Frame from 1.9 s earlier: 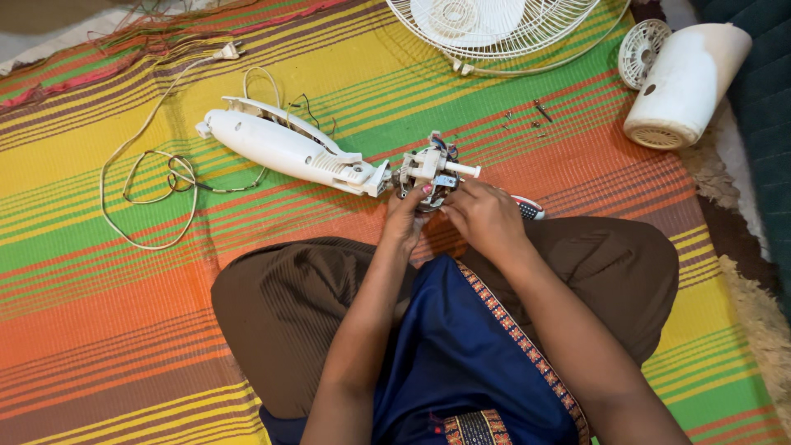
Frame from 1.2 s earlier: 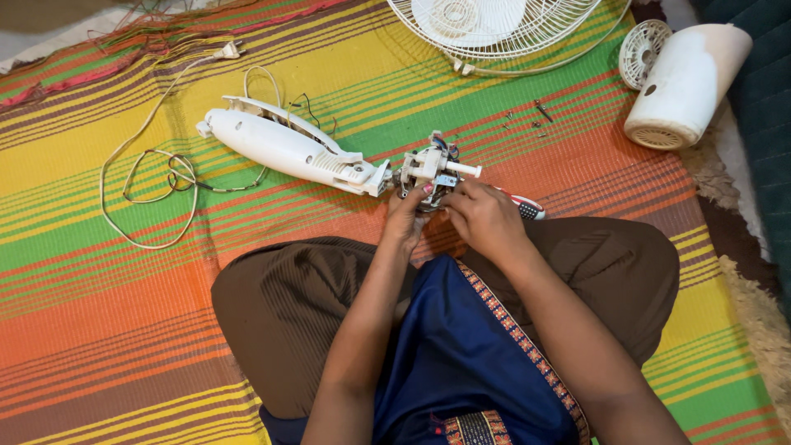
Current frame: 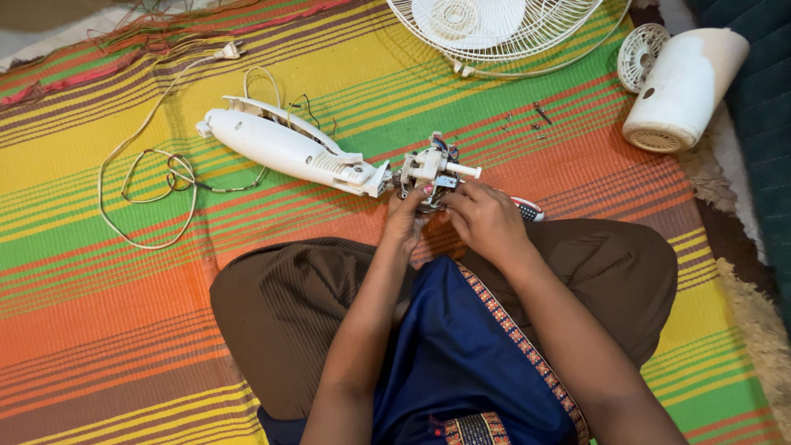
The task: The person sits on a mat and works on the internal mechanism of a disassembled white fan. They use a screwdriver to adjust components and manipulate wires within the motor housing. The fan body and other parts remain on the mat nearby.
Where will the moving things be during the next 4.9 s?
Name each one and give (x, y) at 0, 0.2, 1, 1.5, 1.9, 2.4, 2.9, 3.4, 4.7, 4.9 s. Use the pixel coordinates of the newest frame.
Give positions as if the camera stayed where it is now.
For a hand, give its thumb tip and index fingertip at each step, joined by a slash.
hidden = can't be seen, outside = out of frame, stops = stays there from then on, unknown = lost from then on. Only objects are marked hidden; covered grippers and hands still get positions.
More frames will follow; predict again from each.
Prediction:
long metal screw: hidden hidden (471, 184) (465, 166) (475, 171) (478, 170) (478, 169) (480, 168) hidden hidden
left hand: (426, 190)/(429, 181) (426, 189)/(430, 181) (423, 191)/(426, 181) (422, 204)/(419, 185) (421, 207)/(416, 188) stops
right hand: (447, 214)/(449, 203) (443, 211)/(453, 206) (481, 187)/(486, 179) (461, 171)/(456, 161) (460, 173)/(459, 160) (459, 174)/(461, 160) (461, 173)/(461, 158) (461, 174)/(458, 158) (455, 180)/(463, 176) (455, 180)/(463, 176)

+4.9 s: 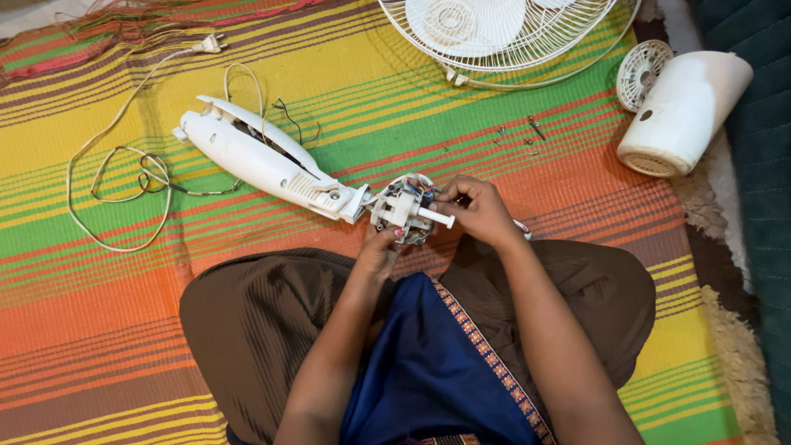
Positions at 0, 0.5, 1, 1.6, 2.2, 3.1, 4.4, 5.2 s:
fan motor with white gearbox: (403, 209) (405, 210) (405, 213) (407, 214) (406, 213) (407, 212) (407, 223) (408, 226)
left hand: (400, 231)/(398, 205) (403, 232)/(403, 203) (404, 232)/(404, 205) (404, 234)/(405, 207) (403, 235)/(404, 207) (404, 234)/(402, 208) (402, 245)/(400, 213) (405, 254)/(408, 220)

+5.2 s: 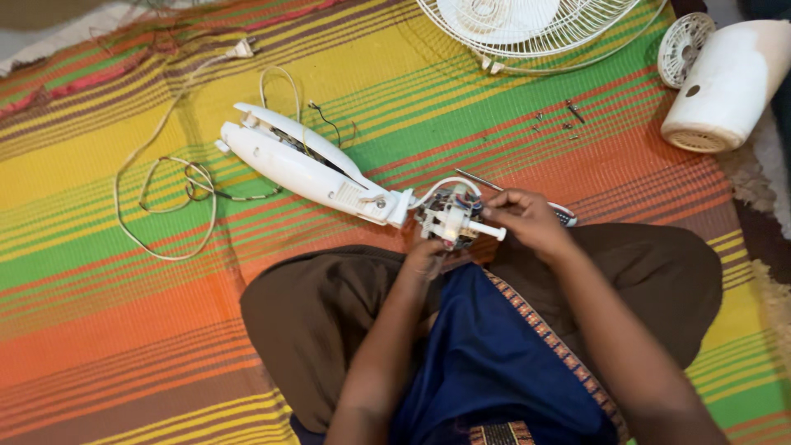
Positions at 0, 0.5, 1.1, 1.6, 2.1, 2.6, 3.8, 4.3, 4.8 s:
fan motor with white gearbox: (450, 218) (437, 228) (442, 229) stops
right hand: (487, 210)/(484, 205) (427, 203)/(427, 199) (433, 201)/(437, 194) (434, 201)/(434, 193) (437, 201)/(438, 196) (429, 201)/(437, 197) (437, 198)/(441, 193) (429, 200)/(439, 194) (436, 202)/(440, 197)

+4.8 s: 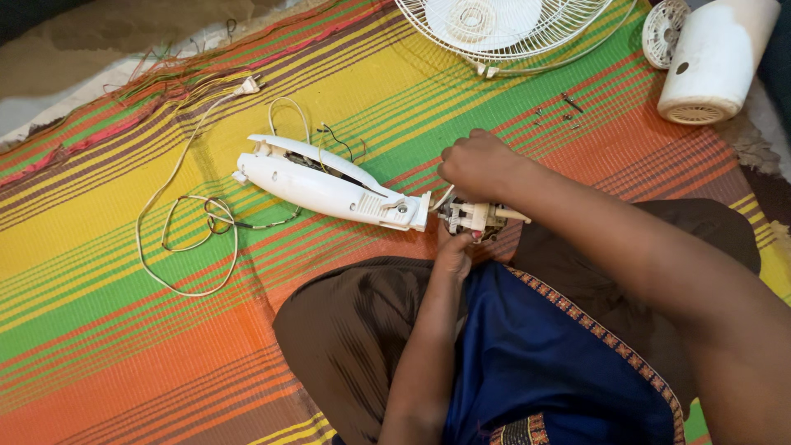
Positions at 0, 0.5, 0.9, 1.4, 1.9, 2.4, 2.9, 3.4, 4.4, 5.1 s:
fan motor with white gearbox: (473, 216) (471, 218) (471, 218) (470, 218) (472, 219) (471, 221) (472, 214) (477, 209) (483, 215) (494, 207)
left hand: (475, 234)/(462, 203) (476, 236)/(463, 203) (474, 234)/(461, 202) (475, 234)/(460, 203) (477, 233)/(463, 202) (475, 235)/(465, 204) (477, 232)/(463, 199) (476, 231)/(461, 200) (472, 235)/(442, 217) (473, 223)/(465, 204)
right hand: (462, 187)/(465, 182) (460, 186)/(461, 184) (461, 187)/(464, 185) (460, 187)/(464, 186) (461, 188)/(462, 187) (460, 187)/(463, 187) (459, 173)/(457, 153) (516, 204)/(492, 184) (499, 233)/(494, 194) (496, 232)/(498, 194)

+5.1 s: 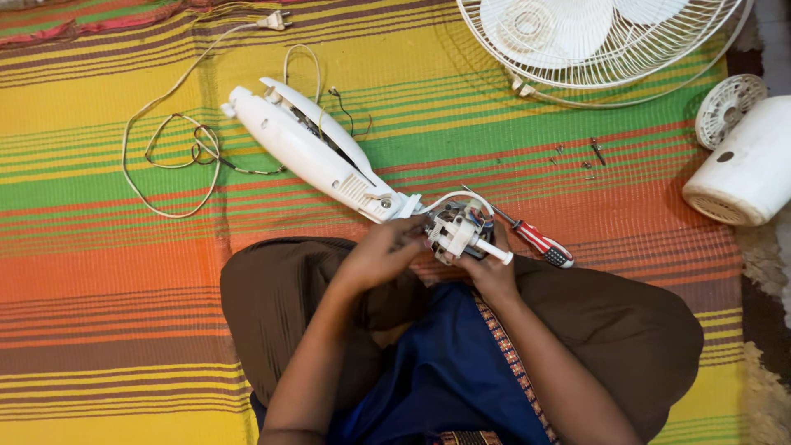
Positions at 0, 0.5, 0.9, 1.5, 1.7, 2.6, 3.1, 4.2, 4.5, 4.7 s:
fan motor with white gearbox: (459, 234) (464, 228) (469, 226) (463, 223) (461, 222) (469, 213) (460, 211) (474, 219) (472, 225) (467, 221)
white fan stand housing: (314, 153) (304, 158) (307, 159) (311, 154) (315, 156) (338, 158) (317, 149) (309, 124) (297, 122) (292, 129)
long metal screw: (597, 151) (597, 151) (597, 151) (597, 151) (597, 151) (597, 151) (597, 151) (597, 136) (527, 165) hidden
left hand: (426, 244)/(431, 219) (467, 196)/(444, 193) (460, 196)/(438, 200) (456, 198)/(437, 195) (451, 198)/(436, 194) (432, 247)/(408, 225) (450, 239)/(448, 215) (473, 253)/(458, 208) (476, 255)/(455, 209) (470, 255)/(452, 212)
right hand: (452, 257)/(472, 220) (455, 250)/(474, 210) (460, 247)/(472, 214) (457, 245)/(473, 207) (455, 245)/(475, 207) (462, 238)/(469, 212) (456, 235)/(459, 215) (596, 137)/(603, 123) (540, 161)/(546, 153) (476, 244)/(479, 240)

